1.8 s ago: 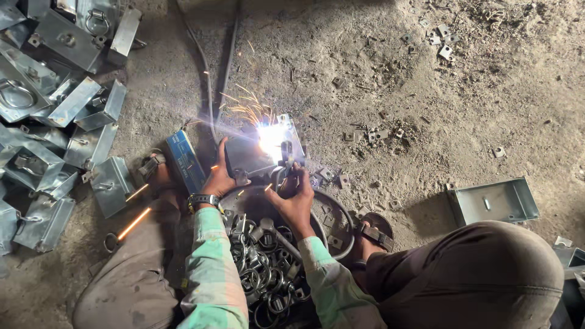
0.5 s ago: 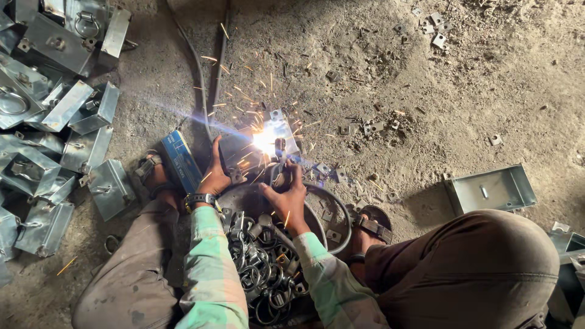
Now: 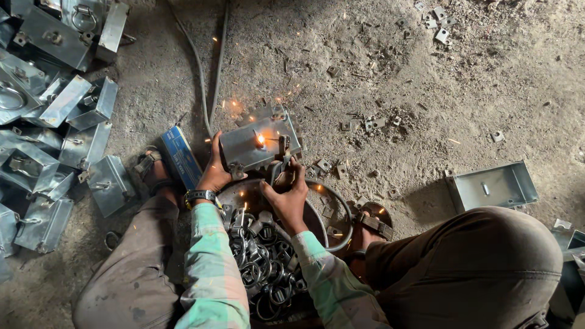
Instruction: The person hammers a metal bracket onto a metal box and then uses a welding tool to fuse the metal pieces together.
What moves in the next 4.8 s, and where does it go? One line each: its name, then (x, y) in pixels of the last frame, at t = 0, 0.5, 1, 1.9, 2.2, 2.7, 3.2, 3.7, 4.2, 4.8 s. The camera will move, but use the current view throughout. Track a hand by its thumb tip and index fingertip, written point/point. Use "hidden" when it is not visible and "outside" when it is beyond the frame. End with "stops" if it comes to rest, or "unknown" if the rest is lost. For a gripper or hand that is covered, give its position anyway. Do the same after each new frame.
welding electrode holder: (282, 163) (282, 165) (323, 151) (294, 161) (297, 167) (293, 168) (291, 166) (289, 163) (288, 166) (288, 161)
left hand: (248, 176)/(218, 130) (250, 174)/(218, 130) (252, 171)/(226, 137) (257, 159)/(222, 112) (257, 161)/(234, 121) (260, 159)/(230, 116) (260, 161)/(225, 114) stops
right hand: (263, 181)/(290, 161) (261, 184)/(285, 159) (307, 156)/(332, 146) (282, 182)/(298, 150) (283, 177)/(294, 149) (281, 182)/(288, 149) (280, 181)/(292, 148) stops

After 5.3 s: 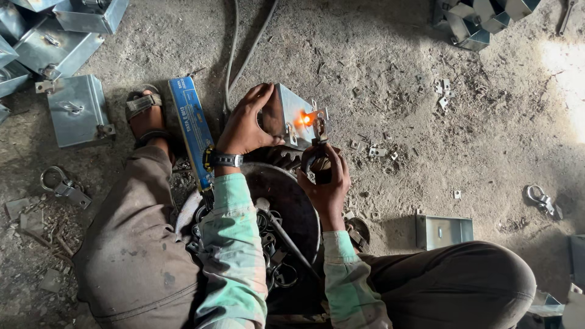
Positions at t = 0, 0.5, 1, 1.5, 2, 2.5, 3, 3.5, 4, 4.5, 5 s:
galvanized metal box with welded tab: (289, 116) (289, 117) (294, 120) (261, 73) outside hidden hidden hidden hidden hidden hidden
galvanized metal box with slot: hidden hidden hidden hidden hidden hidden outside outside outside (285, 117) (288, 116)
welding electrode holder: (319, 155) (318, 159) (374, 154) (409, 165) (375, 144) (331, 186) (334, 177) stops
left hand: (282, 143)/(269, 83) (281, 142)/(269, 83) (282, 140)/(269, 86) (253, 83)/(258, 11) outside (262, 155)/(254, 146) (253, 160)/(253, 156) (256, 162)/(255, 158) (249, 160)/(247, 154) (245, 161)/(243, 156) (244, 162)/(241, 157)
right hand: (300, 170)/(326, 144) (300, 170)/(324, 144) (350, 160)/(389, 150) (388, 165)/(425, 167) (369, 141)/(386, 145) (346, 178)/(339, 177) (376, 167)/(391, 157) (535, 265)/(561, 279) (544, 227)/(539, 225) (293, 158)/(287, 154) (284, 154)/(283, 149)

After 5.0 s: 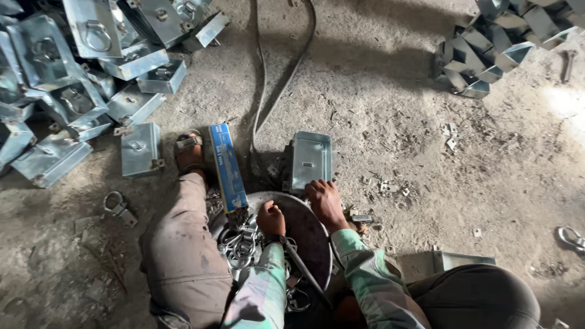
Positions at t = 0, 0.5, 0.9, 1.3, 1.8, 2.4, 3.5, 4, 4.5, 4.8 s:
ball-peen hammer: (304, 270) (304, 270) (304, 270) (304, 270) (304, 270) (304, 270) (300, 238) (303, 241) (347, 158) (332, 166)
metal bracket with ring: hidden hidden hidden hidden (319, 170) (327, 154) (324, 148) (324, 151) stops
left hand: (273, 204)/(271, 200) (258, 194)/(256, 186) (268, 190)/(267, 182) (267, 187)/(267, 179) (241, 161)/(236, 156) (270, 164)/(268, 158) (323, 136)/(315, 137) (323, 139)/(320, 143) stops
right hand: (308, 194)/(307, 190) (295, 207)/(298, 197) (268, 265)/(265, 262) (260, 277)/(251, 272) (323, 165)/(318, 162) (324, 144)/(322, 142) (306, 247)/(321, 237) (309, 265)/(316, 277) (351, 196)/(350, 192) (339, 199)/(339, 202)

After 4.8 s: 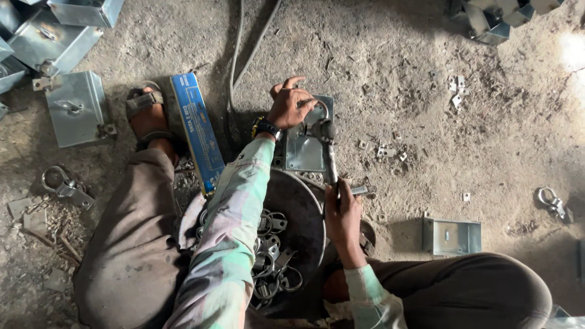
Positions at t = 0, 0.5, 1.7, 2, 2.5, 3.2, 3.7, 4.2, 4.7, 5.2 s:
galvanized metal box with slot: (309, 134) (309, 134) (309, 134) (309, 134) (299, 132) (297, 124) (296, 123) (297, 123) (298, 125) (295, 112)
ball-peen hammer: (329, 155) (327, 157) (340, 152) (332, 147) (387, 154) (322, 140) (434, 165) (379, 147) (325, 148) (361, 141)
metal bracket with ring: (315, 118) (315, 118) (310, 112) (307, 111) (300, 135) (295, 133) (296, 128) (297, 129) (294, 131) (290, 117)
left hand: (314, 105)/(311, 109) (313, 104)/(309, 105) (310, 96)/(308, 93) (310, 99)/(309, 92) (312, 155)/(305, 148) (297, 160)/(299, 139) (294, 157)/(297, 139) (291, 153)/(296, 141) (299, 164)/(296, 141) (306, 139)/(300, 131)
right hand: (331, 187)/(329, 189) (329, 187)/(328, 186) (338, 182)/(332, 182) (330, 181)/(330, 179) (366, 181)/(358, 180) (322, 167)/(320, 167) (360, 186)/(359, 174) (350, 184)/(349, 178) (317, 171)/(320, 168) (345, 174)/(342, 167)

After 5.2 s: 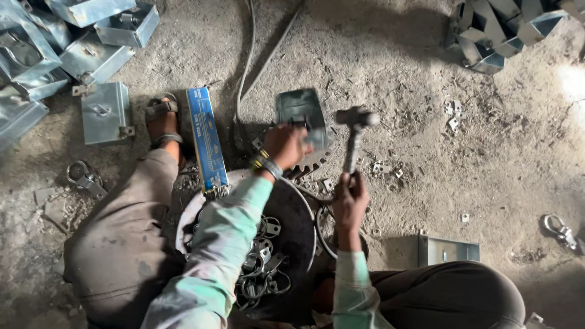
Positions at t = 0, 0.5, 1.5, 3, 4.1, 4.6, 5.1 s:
galvanized metal box with slot: (302, 121) (284, 122) (301, 122) (291, 143) (302, 137) stops
welding electrode holder: (353, 204) (353, 204) (353, 204) (353, 204) (365, 191) (335, 159) (324, 154)
ball-peen hammer: (354, 141) (383, 148) (446, 159) (283, 234) (308, 223) stops
metal bracket with ring: (298, 126) (303, 132) hidden (292, 139) (309, 132) (309, 129) (314, 130)
left hand: (312, 146)/(307, 139) (287, 105)/(286, 99) (309, 109)/(299, 113) (283, 177)/(264, 165) (308, 128)/(308, 125) (312, 129)/(308, 124) (315, 130)/(312, 125)
right hand: (345, 176)/(343, 170) (352, 177)/(350, 173) (374, 193)/(372, 186) (274, 239)/(279, 233) (364, 188)/(361, 188) (310, 163)/(339, 163) (301, 158)/(327, 160)

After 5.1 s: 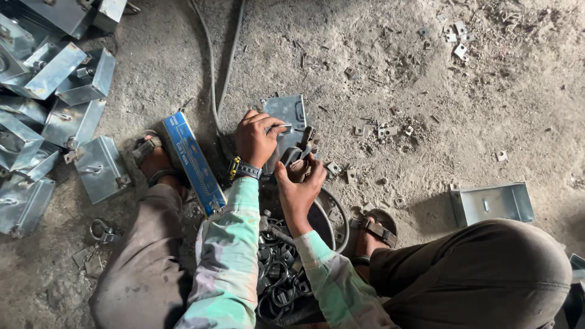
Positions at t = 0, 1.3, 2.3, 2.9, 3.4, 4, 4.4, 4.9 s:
galvanized metal box with slot: (283, 131) (283, 131) (283, 131) (283, 131) (283, 131) (274, 128) (249, 92) (286, 141)
welding electrode holder: (298, 155) (299, 156) (297, 157) (339, 156) (363, 166) (393, 185) (378, 173) (352, 171)
metal bracket with ring: (284, 128) hidden hidden (284, 131) (282, 134) (256, 116) (246, 112) (286, 124)
left hand: (286, 128)/(280, 124) (280, 127)/(277, 124) (279, 130)/(277, 128) (278, 127)/(274, 129) (276, 130)/(267, 125) (263, 141)/(244, 135) (219, 133)/(267, 116) (275, 157)/(237, 123)
right hand: (279, 165)/(310, 155) (280, 164)/(308, 153) (281, 166)/(305, 155) (330, 158)/(347, 153) (369, 163)/(373, 160) (424, 179)/(396, 163) (408, 169)/(375, 157) (355, 175)/(355, 157)

